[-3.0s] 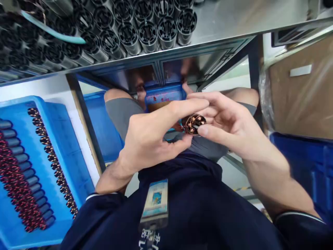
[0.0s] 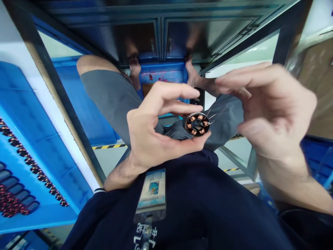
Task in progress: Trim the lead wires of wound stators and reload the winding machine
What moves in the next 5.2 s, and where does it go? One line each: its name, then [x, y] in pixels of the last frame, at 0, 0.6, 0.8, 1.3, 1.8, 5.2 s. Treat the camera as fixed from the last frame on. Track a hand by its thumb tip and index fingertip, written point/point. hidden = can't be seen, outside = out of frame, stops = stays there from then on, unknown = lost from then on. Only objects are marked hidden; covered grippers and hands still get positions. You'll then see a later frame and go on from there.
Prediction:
left hand: [236, 131]/[232, 91] [207, 132]/[219, 95] [208, 135]/[217, 88] [202, 117]/[202, 110] [212, 128]/[218, 112] unknown

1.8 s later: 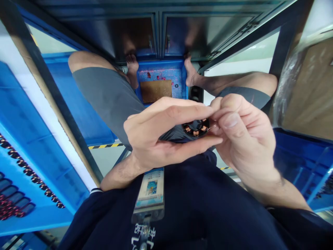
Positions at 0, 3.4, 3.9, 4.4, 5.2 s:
copper-wound stator: [196, 128] hidden hidden [183, 152] hidden

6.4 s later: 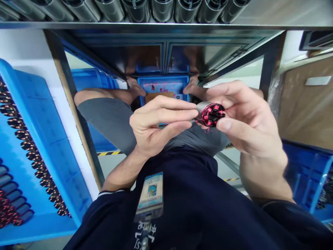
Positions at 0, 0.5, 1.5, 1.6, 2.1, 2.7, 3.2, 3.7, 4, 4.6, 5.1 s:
red-wound stator: [211, 115] [212, 93] [183, 115] [181, 117] [182, 118] [183, 118] [190, 128] [189, 128] [185, 125] [190, 128] [195, 134]
left hand: [193, 128]/[201, 114] [206, 130]/[196, 96] [202, 123]/[185, 109] [203, 127]/[183, 110] [203, 129]/[181, 114] [220, 140]/[200, 91] [201, 131]/[205, 121] [203, 128]/[196, 117] [199, 127]/[193, 109] [220, 151]/[220, 118] [223, 157]/[222, 131]
right hand: [217, 123]/[211, 94] [201, 114]/[212, 73] [189, 116]/[192, 115] [190, 113]/[191, 115] [184, 120]/[188, 116] [191, 115]/[191, 113] [194, 124]/[197, 120] [200, 119]/[200, 113] [196, 121]/[199, 116] [195, 126]/[193, 114] [194, 125]/[194, 113]

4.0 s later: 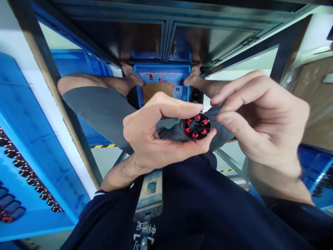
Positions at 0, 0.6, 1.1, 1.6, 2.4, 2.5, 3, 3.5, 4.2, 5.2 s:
red-wound stator: [197, 126] [200, 129] [204, 136] [198, 124] [202, 133] [199, 130] [201, 131] [204, 133] [205, 127] [198, 125]
left hand: [212, 129]/[214, 108] [234, 156]/[240, 119] [237, 164]/[242, 136] [215, 168]/[219, 148] [225, 140]/[225, 122] [246, 147]/[236, 123] [222, 127]/[210, 119] [232, 135]/[213, 126] [220, 147]/[212, 128] [209, 157]/[188, 111]
right hand: [209, 120]/[215, 117] [207, 127]/[211, 115] [207, 126]/[213, 113] [215, 120]/[211, 107] [224, 123]/[220, 119] [218, 126]/[208, 103] [215, 113]/[218, 117] [228, 122]/[231, 134] [212, 132]/[218, 122] [209, 143]/[219, 138]

